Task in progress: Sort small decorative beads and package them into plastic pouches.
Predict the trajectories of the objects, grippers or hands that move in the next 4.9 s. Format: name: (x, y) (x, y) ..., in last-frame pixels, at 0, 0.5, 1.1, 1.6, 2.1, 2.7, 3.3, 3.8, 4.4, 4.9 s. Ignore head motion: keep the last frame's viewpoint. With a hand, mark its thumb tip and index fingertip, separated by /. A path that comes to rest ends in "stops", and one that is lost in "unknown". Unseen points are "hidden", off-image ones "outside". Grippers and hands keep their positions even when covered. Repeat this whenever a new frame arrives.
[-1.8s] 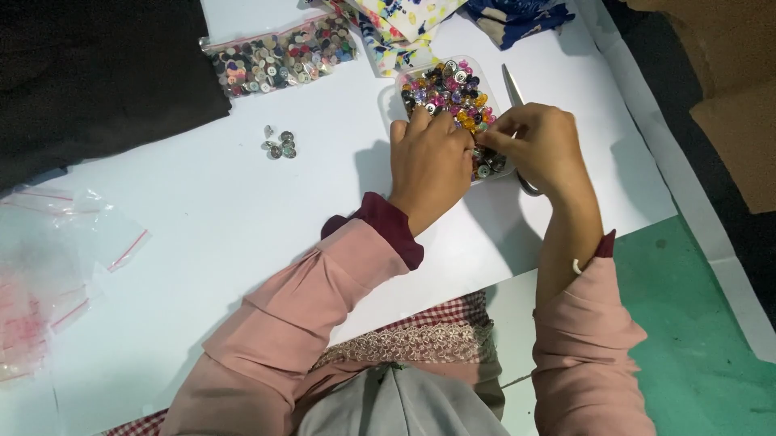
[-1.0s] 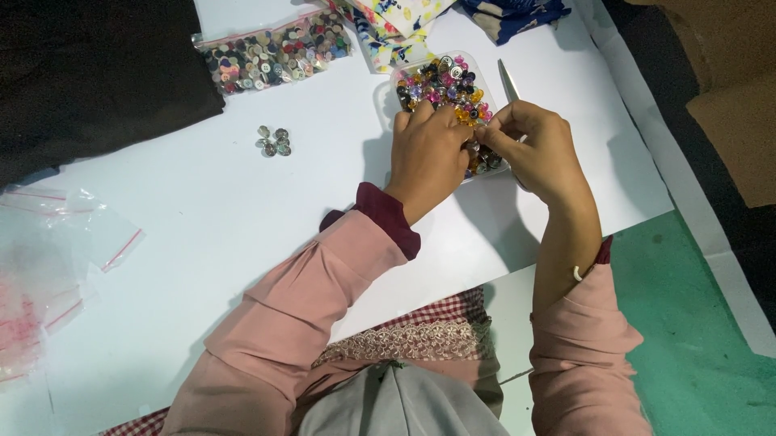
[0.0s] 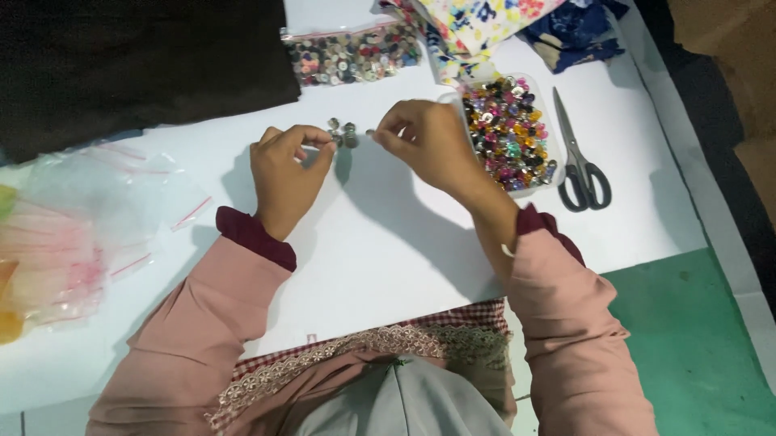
small clear zip pouch: (177, 197) (177, 197) (179, 207) (180, 214) (188, 212) (272, 147) (311, 118) (308, 123) stops
silver-grey bead: (335, 142) (335, 150) (331, 153) (328, 156) (328, 156) hidden hidden hidden hidden hidden
silver-grey bead: (371, 133) (357, 144) stops
left hand: (330, 146)/(328, 145) (331, 156)/(334, 144) (203, 186)/(189, 137) (179, 235)/(166, 202) (183, 230)/(172, 197) (276, 145)/(268, 154) (292, 130)/(295, 137) (337, 125)/(297, 102) (318, 124)/(299, 99) (316, 123)/(296, 93)
right hand: (382, 134)/(380, 132) (367, 146)/(367, 141) (262, 171)/(252, 163) (198, 214)/(193, 209) (198, 207)/(197, 203) (280, 131)/(277, 121) (317, 111)/(313, 102) (314, 115)/(311, 106) (306, 128)/(310, 102) (340, 99)/(330, 85)

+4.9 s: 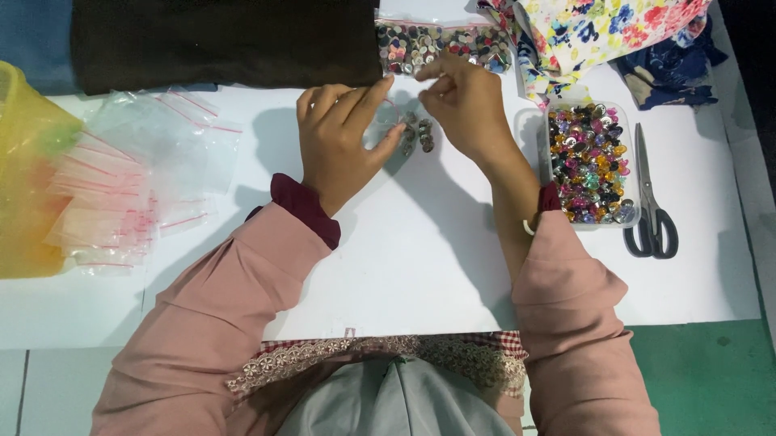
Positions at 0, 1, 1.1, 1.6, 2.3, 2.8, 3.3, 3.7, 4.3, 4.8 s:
left hand: (398, 115)/(391, 81) (396, 123)/(385, 75) (394, 126)/(381, 71) (399, 124)/(376, 67) (397, 123)/(375, 68) (399, 123)/(378, 66) (400, 125)/(378, 68) (399, 127)/(382, 72) (409, 126)/(372, 58) (412, 129)/(376, 58)
right hand: (424, 95)/(417, 78) (408, 89)/(405, 78) (398, 84)/(397, 72) (392, 89)/(393, 82) (415, 125)/(407, 135) (394, 99)/(390, 91) (395, 91)/(389, 78) (419, 144)/(418, 133) (420, 72)/(423, 69) (391, 96)/(392, 90)

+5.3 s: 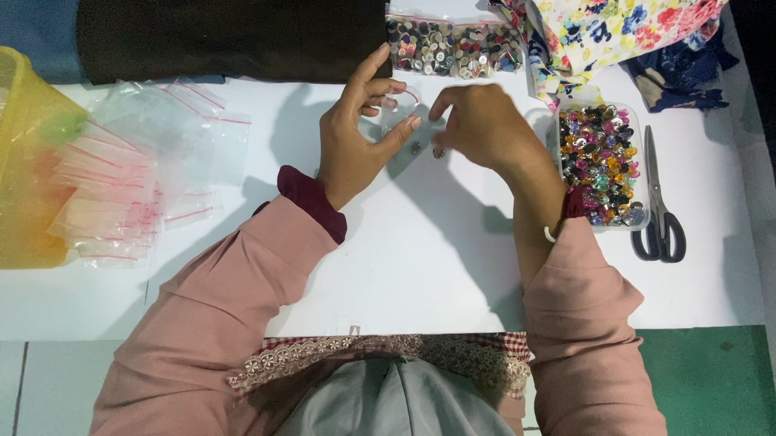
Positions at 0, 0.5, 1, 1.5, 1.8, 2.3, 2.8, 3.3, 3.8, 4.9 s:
small clear zip pouch: (399, 110) (398, 110) (402, 114) (398, 119) (398, 114) (395, 124) (346, 137) (96, 177) outside outside
silver-grey bead: (438, 151) (432, 111) (426, 68) (405, 88) hidden hidden hidden hidden hidden hidden
left hand: (416, 120)/(383, 51) (416, 123)/(382, 54) (421, 125)/(385, 52) (423, 126)/(387, 52) (414, 121)/(378, 48) (394, 104)/(400, 88) (370, 169)/(363, 135) (180, 209)/(122, 174) outside outside
right hand: (437, 139)/(434, 126) (425, 149)/(430, 149) (424, 68)/(434, 60) (407, 86)/(405, 83) (414, 113)/(403, 100) (395, 105)/(400, 97) (358, 106)/(367, 75) (136, 166)/(145, 155) outside (11, 137)/(29, 136)

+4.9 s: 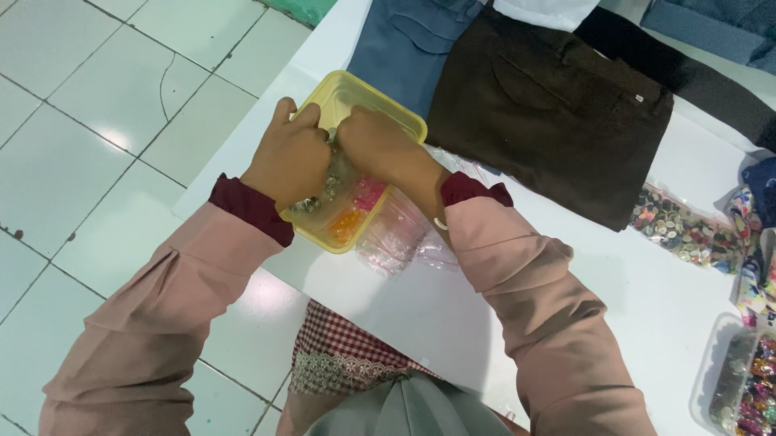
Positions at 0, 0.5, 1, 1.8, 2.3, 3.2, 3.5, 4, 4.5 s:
small clear zip pouch: (331, 145) (365, 168) (415, 202) hidden hidden hidden hidden hidden hidden
orange bead: hidden hidden hidden hidden hidden hidden hidden outside (745, 358)
left hand: (315, 161)/(311, 167) (349, 121)/(370, 120) (640, 247)/(636, 258) (767, 421)/outside (762, 413)/outside (769, 391)/outside (769, 408)/outside (770, 408)/(773, 405) (725, 355)/(745, 358)
right hand: (350, 144)/(357, 146) (410, 139)/(387, 131) (610, 287)/(604, 282) outside outside outside outside outside (771, 386)/outside

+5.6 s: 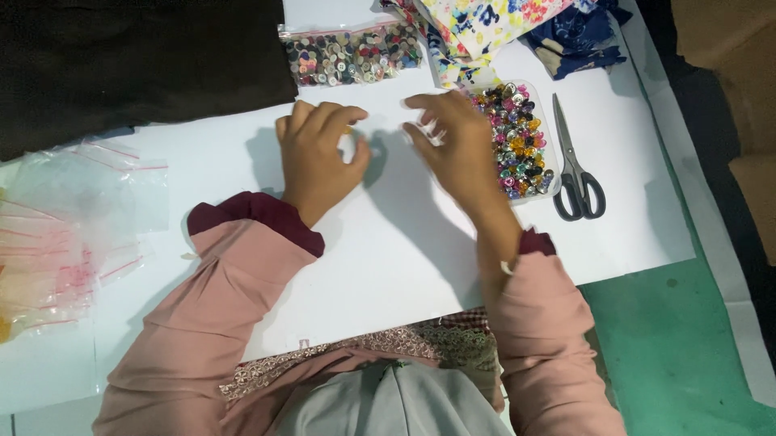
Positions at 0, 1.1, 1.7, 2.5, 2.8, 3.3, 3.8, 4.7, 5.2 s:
orange bead: hidden hidden (460, 133) (337, 135) (341, 134) (330, 139) stops
orange bead: hidden hidden (506, 131) (347, 130) (352, 139) stops
orange bead: hidden hidden hidden hidden hidden hidden hidden (425, 132) (329, 149)
orange bead: hidden hidden hidden hidden hidden hidden hidden (512, 103) (352, 149)
left hand: (357, 139)/(363, 119) (511, 143)/(519, 139) (456, 135)/(462, 129) (329, 144)/(331, 140) (334, 140)/(338, 134) (431, 138)/(438, 136) (467, 128)/(479, 118) (426, 132)/(426, 131) (326, 155)/(327, 147)
right hand: (409, 128)/(406, 105) (519, 155)/(525, 142) (508, 133)/(513, 121) (361, 133)/(354, 131) (365, 136)/(356, 128) (537, 109)/(524, 103) (518, 128)/(514, 110) (519, 107)/(522, 102) (357, 147)/(354, 139)

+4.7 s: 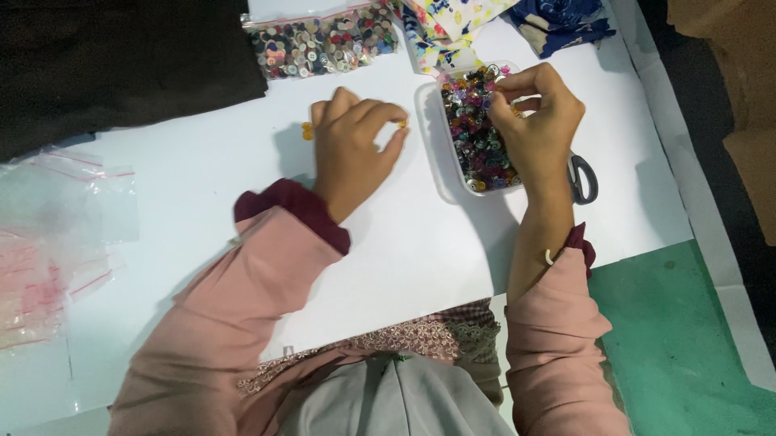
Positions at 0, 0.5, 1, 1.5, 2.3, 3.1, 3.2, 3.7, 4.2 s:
orange bead: (403, 124) (305, 146) stops
orange bead: (492, 88) (329, 145) (326, 143) stops
orange bead: hidden hidden hidden hidden (498, 133) (458, 140) (409, 142) (300, 154) (300, 149)
orange bead: hidden hidden hidden hidden hidden (505, 129) (465, 128) (327, 149) (314, 156)
left hand: (403, 124)/(403, 123) (302, 153)/(302, 145) (307, 152)/(304, 140) (385, 161)/(392, 153) (497, 136)/(506, 120) (458, 148)/(460, 133) (407, 149)/(408, 137) (297, 161)/(295, 154) (273, 156)/(265, 135)
right hand: (499, 92)/(502, 87) (335, 143)/(330, 135) (328, 148)/(322, 135) (504, 123)/(500, 110) (517, 145)/(510, 128) (507, 133)/(511, 121) (468, 136)/(470, 123) (334, 153)/(334, 143) (317, 152)/(327, 146)

